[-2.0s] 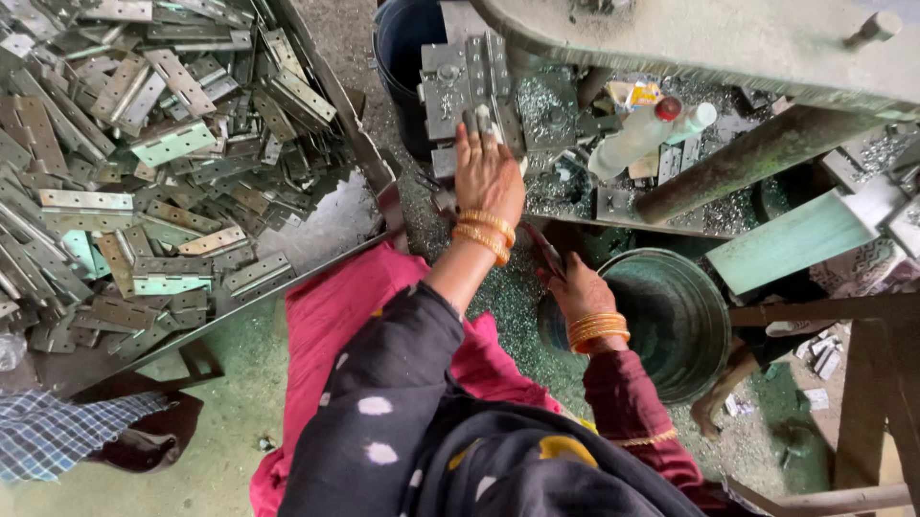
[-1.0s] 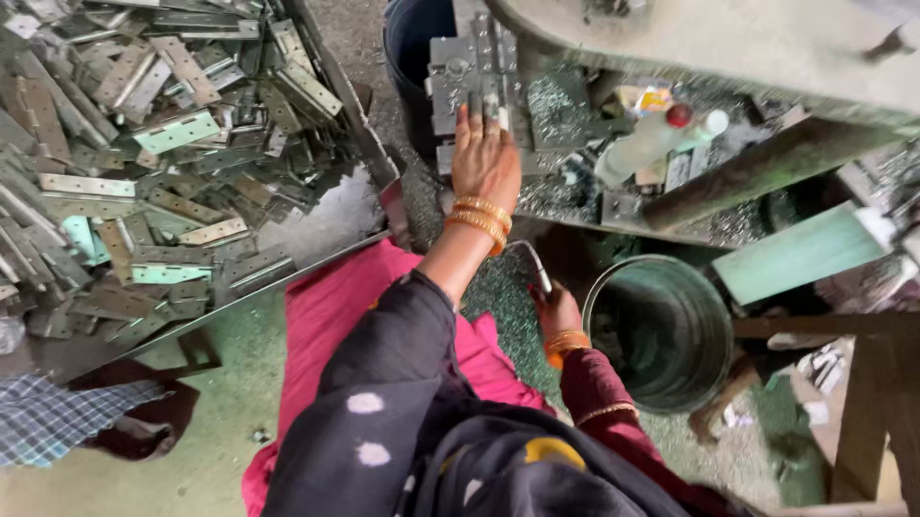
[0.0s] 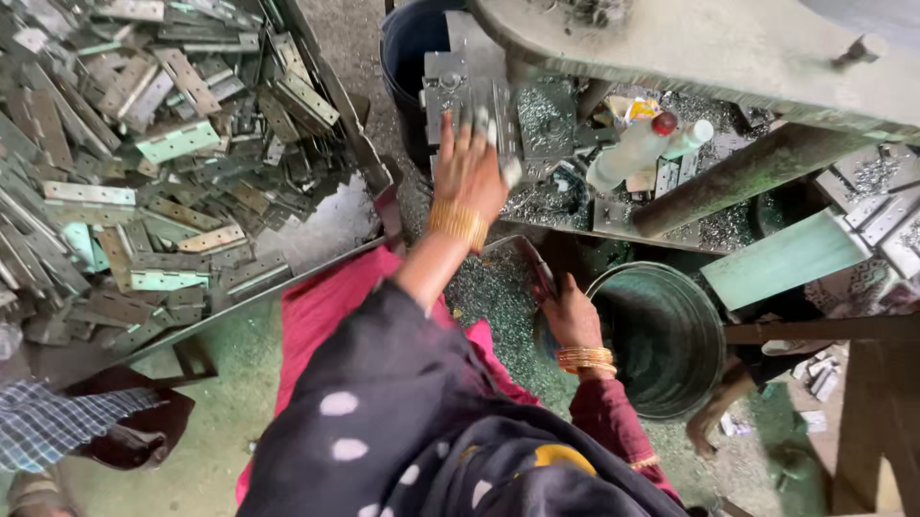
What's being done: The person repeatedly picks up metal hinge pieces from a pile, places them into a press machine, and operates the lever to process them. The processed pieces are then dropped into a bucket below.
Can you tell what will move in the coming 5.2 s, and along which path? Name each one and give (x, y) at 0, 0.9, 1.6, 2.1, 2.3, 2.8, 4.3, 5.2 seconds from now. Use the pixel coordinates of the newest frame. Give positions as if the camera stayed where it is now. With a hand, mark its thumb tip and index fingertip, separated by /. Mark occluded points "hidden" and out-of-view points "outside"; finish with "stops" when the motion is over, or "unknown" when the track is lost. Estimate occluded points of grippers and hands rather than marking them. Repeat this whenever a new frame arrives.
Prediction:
bent metal press lever: (538, 264) (549, 249) (545, 271) (549, 259) (547, 267) (555, 255) (546, 262) (539, 265)
steel hinge: (486, 103) (504, 124) (490, 101) (492, 75) (502, 72) hidden hidden hidden
steel hinge: (211, 240) (211, 240) (211, 240) (211, 240) (211, 240) (211, 240) (252, 249) (352, 247)
left hand: (511, 159)/(484, 122) (516, 165)/(502, 155) (508, 147)/(500, 138) (509, 137)/(502, 124) (513, 137)/(505, 124) (434, 201)/(433, 170) (303, 254)/(254, 228) (338, 245)/(342, 223)

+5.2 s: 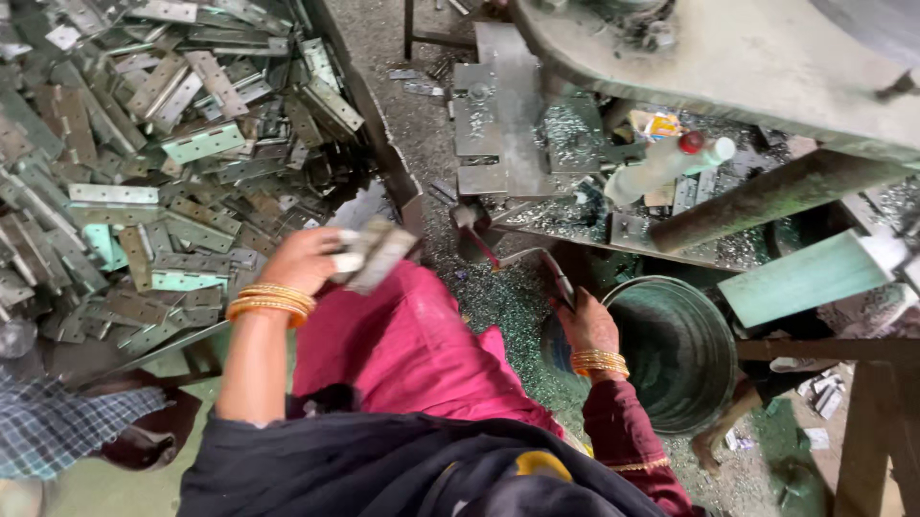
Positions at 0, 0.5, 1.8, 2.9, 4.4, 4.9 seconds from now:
steel hinge: (377, 256) (531, 164) (528, 117) (534, 173) (530, 133) (520, 111)
left hand: (363, 254)/(366, 232) (532, 204)/(522, 189) (528, 148)/(521, 140) (528, 209)/(515, 172) (534, 167)/(526, 157) (526, 156)/(521, 140)

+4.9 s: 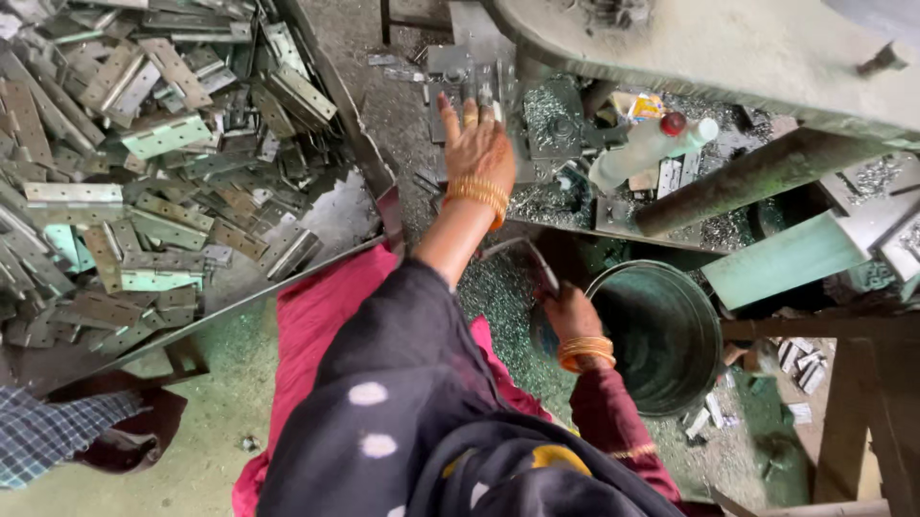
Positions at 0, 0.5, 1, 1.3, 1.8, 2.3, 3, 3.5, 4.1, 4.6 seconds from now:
bent metal press lever: (543, 267) (539, 257) (541, 255) (543, 251) (550, 274) (550, 274) (542, 246) (539, 249) (537, 254) (543, 260)
steel hinge: (293, 254) (293, 254) (293, 254) (295, 228) (362, 250) (470, 247) (500, 127) (499, 101) (487, 77) (495, 92)
left hand: (497, 134)/(492, 118) (504, 154)/(484, 132) (378, 187)/(369, 189) (322, 238)/(298, 229) (364, 248)/(356, 234) (476, 255)/(478, 210) (502, 157)/(492, 157) (511, 144)/(491, 135) (499, 126)/(493, 121) (492, 135)/(488, 127)
right hand: (536, 288)/(552, 289) (536, 280)/(552, 277) (543, 280)/(560, 278) (543, 275)/(560, 273) (434, 285)/(447, 245) (474, 262)/(475, 247) (547, 274)/(565, 266) (542, 286)/(555, 283) (532, 279)/(545, 276) (542, 283)/(553, 285)

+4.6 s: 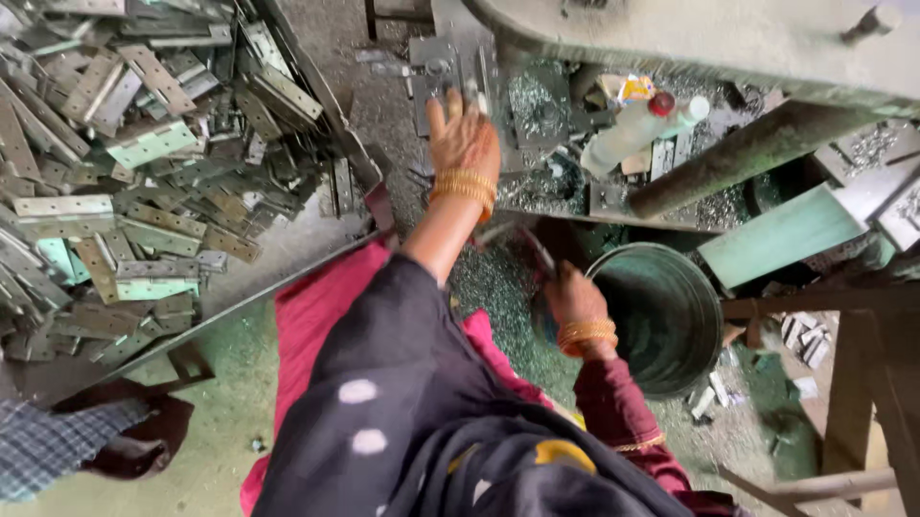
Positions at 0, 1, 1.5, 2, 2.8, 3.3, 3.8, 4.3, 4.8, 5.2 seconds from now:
steel hinge: (482, 80) (495, 105) (485, 108) (487, 111) (469, 82) (471, 66) stops
steel hinge: (335, 188) (335, 188) (335, 188) (335, 188) (335, 188) (335, 188) (335, 188) (324, 196) (286, 220) (366, 145)
left hand: (479, 127)/(476, 117) (527, 132)/(514, 135) (511, 139)/(489, 135) (512, 158)/(489, 145) (490, 134)/(479, 116) (490, 117)/(481, 103) (340, 222)/(313, 211) (343, 219)/(312, 208) (308, 229)/(294, 210) (374, 148)/(369, 117)
right hand: (540, 275)/(551, 276) (537, 264)/(559, 257) (540, 273)/(557, 267) (532, 278)/(542, 277) (525, 280)/(535, 279) (520, 277)/(533, 283) (535, 278)/(549, 282) (535, 277)/(548, 277) (533, 282)/(551, 283) (534, 287)/(551, 287)

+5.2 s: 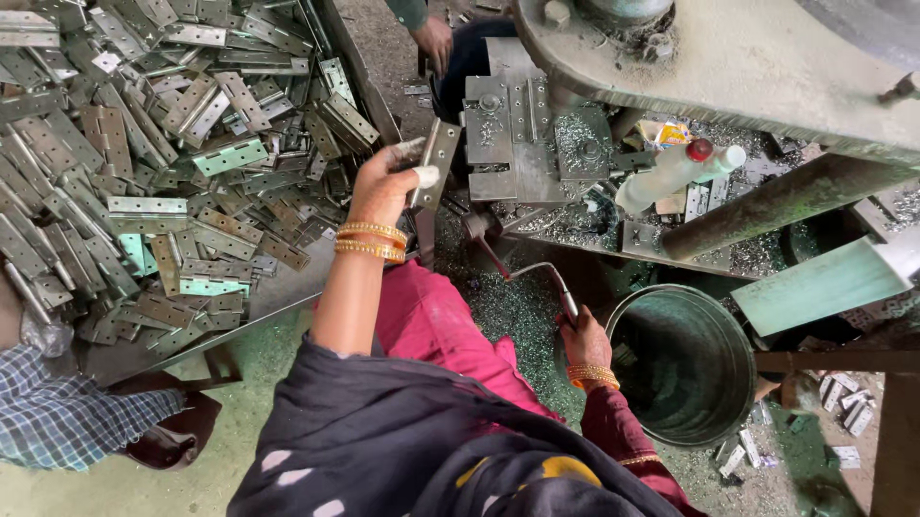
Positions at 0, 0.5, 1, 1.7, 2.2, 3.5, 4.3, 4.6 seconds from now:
bent metal press lever: (563, 292) (571, 288) (579, 287) (598, 263) (581, 254) (569, 285) (569, 280) (563, 289)
steel hinge: (434, 164) (473, 17) hidden hidden hidden hidden hidden hidden
steel hinge: hidden hidden hidden (290, 241) (301, 255) (528, 166) (522, 124) (521, 119)
left hand: (434, 169)/(432, 143) (478, 28)/(453, 2) (329, 267)/(314, 255) (317, 258)/(292, 250) (298, 260)/(301, 245) (545, 193)/(526, 174) (527, 167)/(516, 154) (528, 158)/(520, 144)
right hand: (560, 317)/(577, 319) (567, 316)/(581, 313) (572, 318)/(591, 318) (600, 291)/(626, 291) (582, 283)/(605, 283) (567, 311)/(580, 311) (565, 308)/(576, 309) (559, 307)/(571, 310)

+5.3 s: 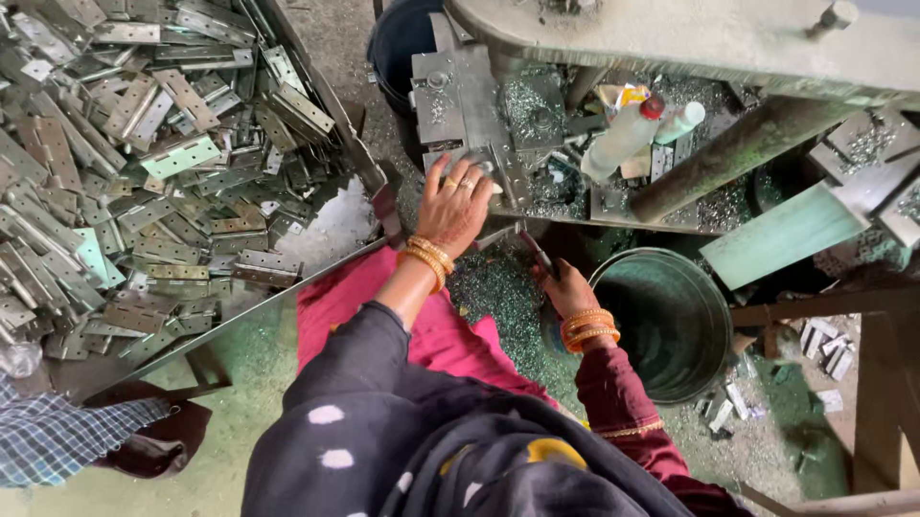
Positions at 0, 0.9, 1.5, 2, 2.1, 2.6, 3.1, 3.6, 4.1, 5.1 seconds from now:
bent metal press lever: (536, 251) (531, 263) (541, 263) (538, 248) (530, 263) (525, 263) (531, 255) (527, 246) (503, 254) (535, 244)
steel hinge: (489, 167) (480, 122) (476, 105) (466, 76) (466, 74) (467, 92) hidden hidden hidden hidden
steel hinge: hidden hidden hidden hidden hidden hidden hidden (266, 254) (331, 241) (482, 126)
left hand: (496, 185)/(495, 174) (494, 156)/(486, 146) (480, 143)/(480, 145) (482, 138)/(474, 134) (482, 127)/(473, 116) (484, 143)/(472, 129) (445, 157)/(439, 133) (277, 269)/(285, 250) (317, 257)/(325, 245) (494, 163)/(478, 151)
right hand: (539, 275)/(546, 271) (531, 282)/(534, 278) (537, 282)/(551, 288) (541, 279)/(555, 276) (530, 279)/(542, 277) (523, 280)/(533, 281) (535, 281)/(556, 281) (533, 268)/(557, 253) (362, 253)/(359, 228) (540, 272)/(556, 266)

